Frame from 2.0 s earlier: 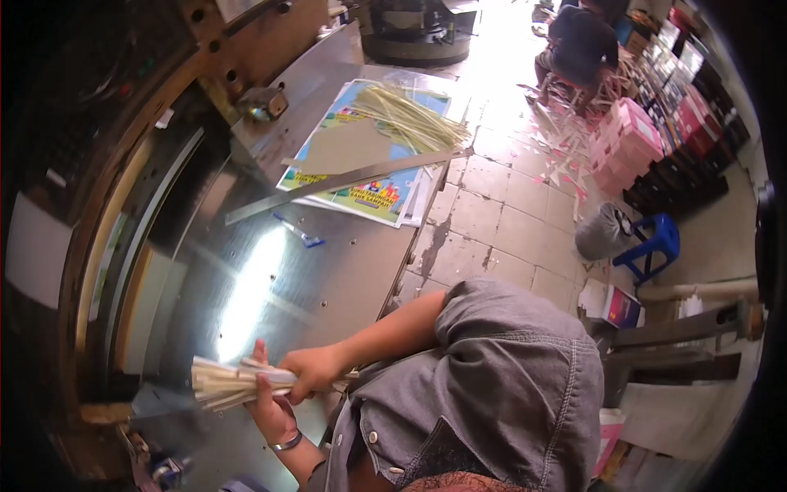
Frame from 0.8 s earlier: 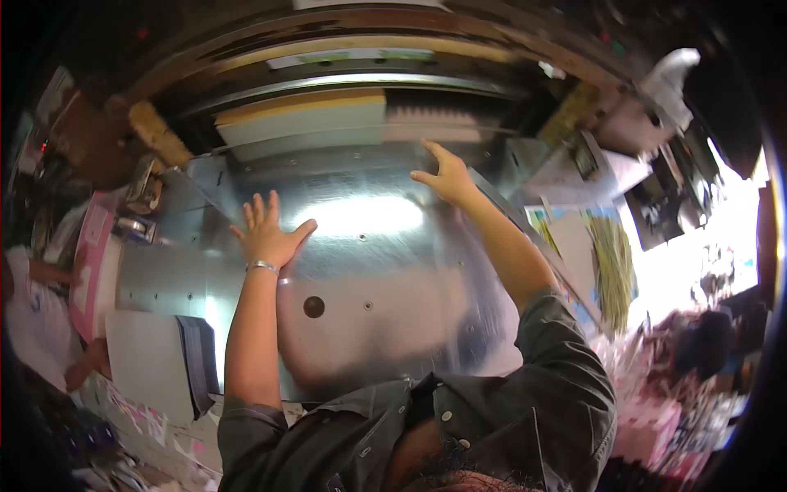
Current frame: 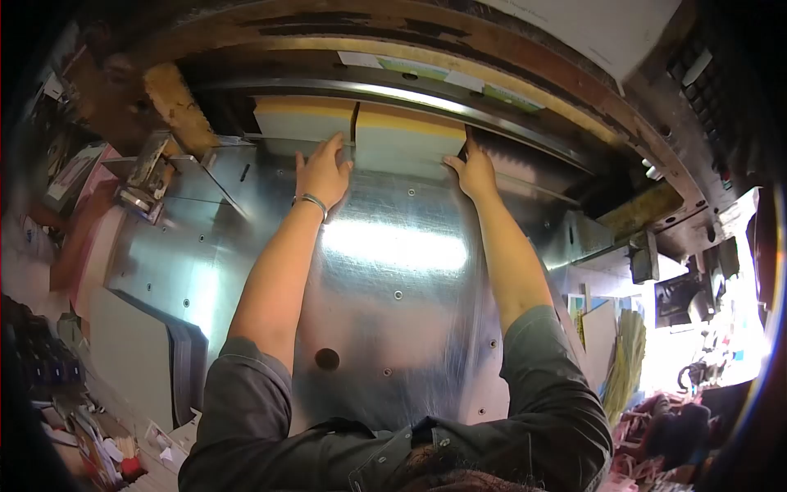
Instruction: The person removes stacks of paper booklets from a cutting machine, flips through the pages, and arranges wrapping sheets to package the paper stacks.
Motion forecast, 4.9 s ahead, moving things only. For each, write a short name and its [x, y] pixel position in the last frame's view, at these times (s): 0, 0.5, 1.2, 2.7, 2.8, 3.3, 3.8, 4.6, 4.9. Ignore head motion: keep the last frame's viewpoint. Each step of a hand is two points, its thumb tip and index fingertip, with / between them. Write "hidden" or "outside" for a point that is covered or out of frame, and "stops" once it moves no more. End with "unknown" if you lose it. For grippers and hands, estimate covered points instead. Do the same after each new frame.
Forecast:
stack of yellow-covered booklets: [409, 139] [416, 152] [402, 386] [405, 409] [411, 403] [414, 389] [415, 389] [399, 388] [405, 389]
left hand: [347, 164]/[339, 136] [359, 216]/[355, 180] [323, 429]/[336, 397] [361, 442]/[354, 424] [361, 440]/[354, 426] [360, 438]/[350, 423] [340, 372]/[345, 319] [355, 389]/[322, 351] [325, 379]/[326, 360]
right hand: [444, 159]/[464, 131] [453, 198]/[460, 174] [445, 422]/[471, 384] [520, 429]/[527, 419] [540, 418]/[543, 405] [551, 402]/[549, 400] [550, 411]/[530, 395] [481, 419]/[492, 372] [460, 438]/[482, 389]

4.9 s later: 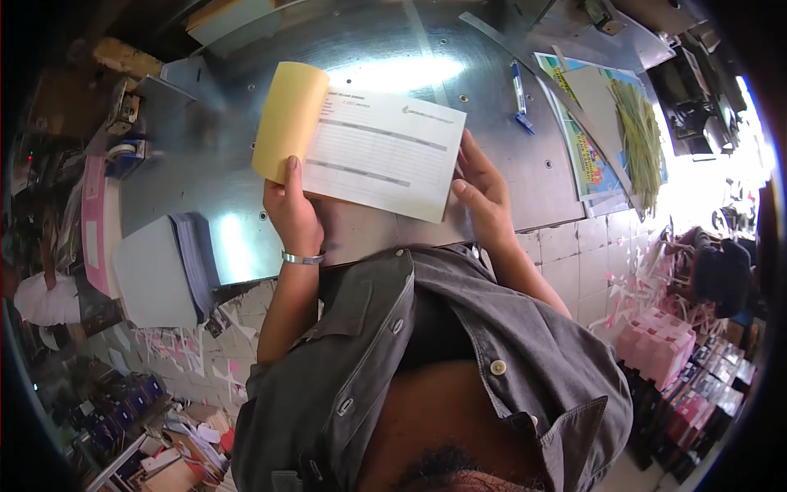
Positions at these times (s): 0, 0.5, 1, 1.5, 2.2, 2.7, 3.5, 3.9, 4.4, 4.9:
stack of yellow-covered booklets: [379, 154] [418, 138] [433, 136] [435, 126] [435, 126] [435, 126] [435, 126] [435, 126] [435, 126] [429, 131]
stack of yellow-covered booklets: [229, 17] [229, 17] [229, 17] [229, 17] [239, 19] [246, 87] [281, 210] [277, 214] [284, 217] [273, 224]
left hand: [290, 159]/[292, 151] [323, 149]/[331, 136] [312, 146]/[320, 130] [261, 59]/[221, 67] [241, 47]/[216, 57] [184, 135]/[176, 135] [236, 232]/[206, 226] [247, 258]/[212, 250] [222, 272]/[221, 268] [190, 292]/[189, 272]
right hand: [453, 183]/[462, 133] [452, 205]/[496, 142] [455, 205]/[510, 142] [301, 9]/outside [284, 5]/[292, 1] outside [379, 278]/[363, 204] [353, 301]/[336, 214] [325, 321]/[279, 254] [472, 180]/[491, 130]

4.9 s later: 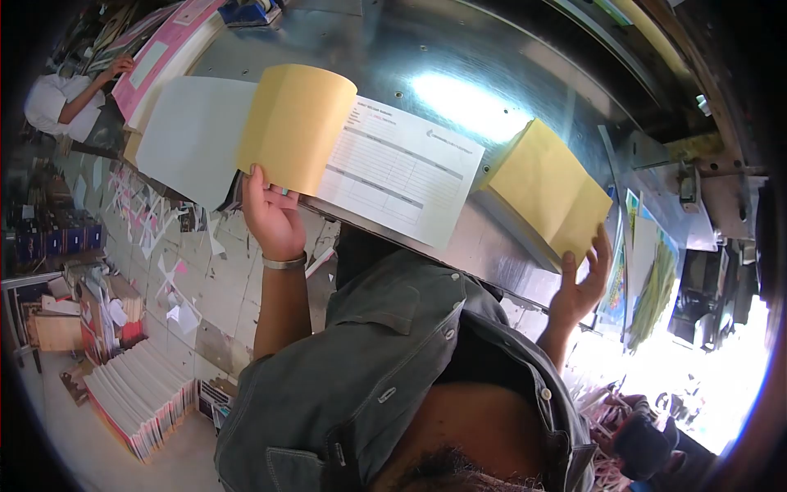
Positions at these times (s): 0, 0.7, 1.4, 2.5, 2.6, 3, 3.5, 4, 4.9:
stack of yellow-covered booklets: [545, 194] [549, 194] [584, 201] [584, 201] [584, 201] [551, 196] [545, 195] stops
left hand: [250, 171]/[261, 151] [251, 172]/[268, 149] [256, 165]/[280, 142] [257, 165]/[282, 143] [257, 164]/[283, 139] [257, 170]/[275, 144] [254, 168]/[272, 141] [248, 170]/[267, 144] [254, 168]/[282, 150]
right hand: [567, 252]/[600, 228] [570, 256]/[600, 233] [444, 254]/[489, 179] [456, 201]/[509, 130] [458, 199]/[512, 131] [481, 197]/[533, 140] [485, 201]/[536, 148] [491, 200]/[539, 148] [614, 197]/[591, 134]

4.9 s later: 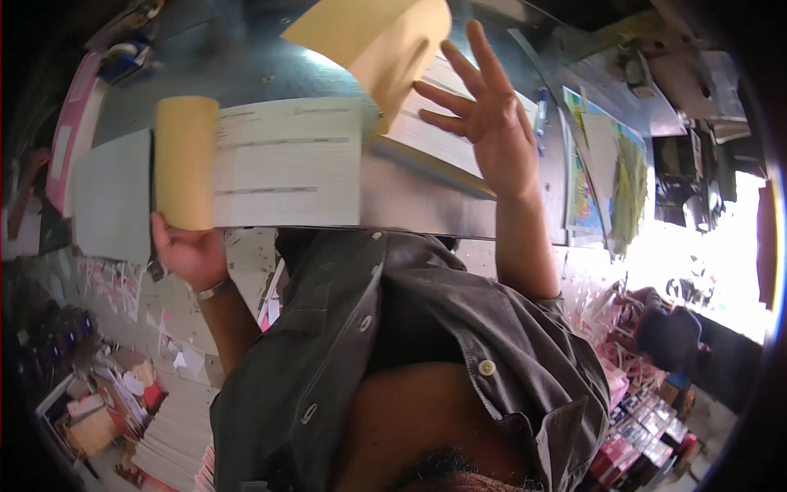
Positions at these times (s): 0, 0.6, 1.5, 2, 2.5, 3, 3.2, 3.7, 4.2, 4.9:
stack of yellow-covered booklets: [280, 162] [284, 165] [272, 164] [239, 147] [237, 147] [245, 131] [259, 112] [272, 88] [262, 84] [270, 76]
left hand: [155, 216]/[168, 189] [168, 246]/[168, 203] [250, 226]/[204, 194] [236, 217]/[192, 203] [249, 221]/[207, 205] [303, 225]/[251, 182] [301, 207]/[276, 171] [252, 142]/[230, 120] [250, 149]/[234, 133] [244, 150]/[230, 135]
right hand: [515, 97]/[475, 34] [503, 112]/[497, 51] [363, 238]/[353, 165] [325, 168]/[326, 112] [322, 158]/[325, 99] [312, 143]/[304, 113] [322, 149]/[322, 118] [318, 165]/[322, 119] [310, 151]/[309, 99] [313, 146]/[328, 95]

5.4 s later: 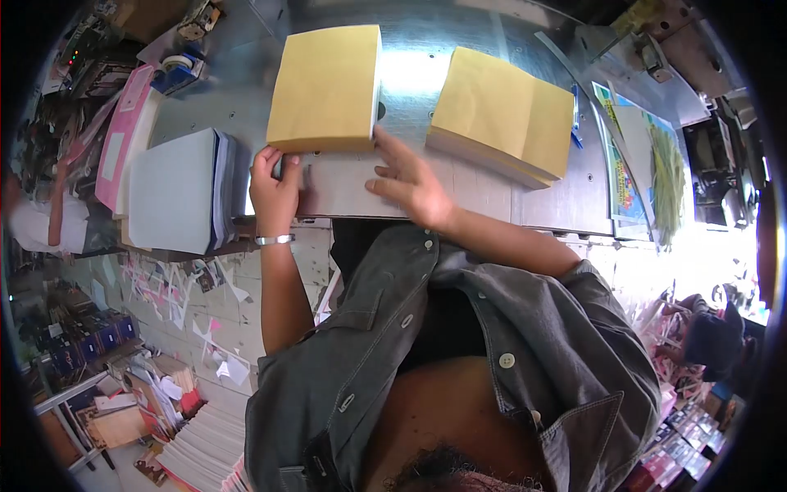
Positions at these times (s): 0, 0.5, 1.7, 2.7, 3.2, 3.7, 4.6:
stack of yellow-covered booklets: [326, 89] [307, 146] [321, 135] [311, 204] [320, 206] [334, 167] [339, 178]
left hand: [291, 157]/[275, 146] [253, 191]/[236, 172] [303, 238]/[314, 222] [252, 248]/[271, 231] [282, 267]/[257, 230] [296, 222]/[291, 194] [283, 222]/[277, 213]
right hand: [370, 187]/[378, 132] [398, 190]/[404, 145] [409, 190]/[404, 139] [367, 200]/[359, 146] [379, 210]/[360, 153] [407, 195]/[413, 120] [424, 204]/[428, 132]

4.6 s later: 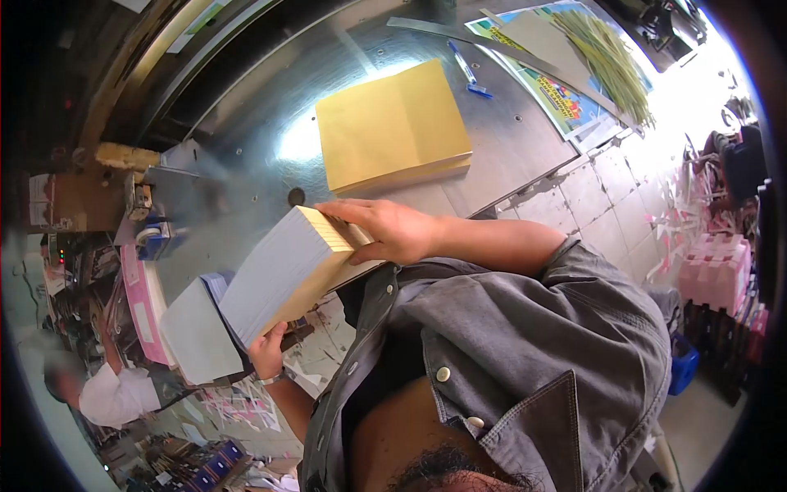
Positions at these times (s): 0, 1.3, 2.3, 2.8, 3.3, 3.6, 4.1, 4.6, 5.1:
stack of yellow-covered booklets: [393, 128] [393, 128] [407, 169] hidden hidden hidden hidden [254, 191] [359, 162]
stack of yellow-covered booklets: [293, 273] [377, 114] [384, 111] [315, 238] [304, 284] [315, 300] [322, 306] [305, 256] [381, 216]
left hand: [282, 322]/[275, 316] [296, 124]/[306, 124] [304, 144]/[312, 136] [286, 302]/[294, 271] [286, 343]/[303, 320] [308, 356]/[308, 323] [310, 363]/[308, 328] [291, 325]/[246, 274] [333, 294]/[273, 206]
right hand: [358, 261]/[322, 204] [463, 71]/[447, 77] [473, 84]/[447, 89] [370, 181]/[353, 173] [327, 231]/[320, 221] [311, 233]/[308, 222] [319, 231]/[308, 224] [368, 207]/[325, 164] [424, 173]/[399, 150]

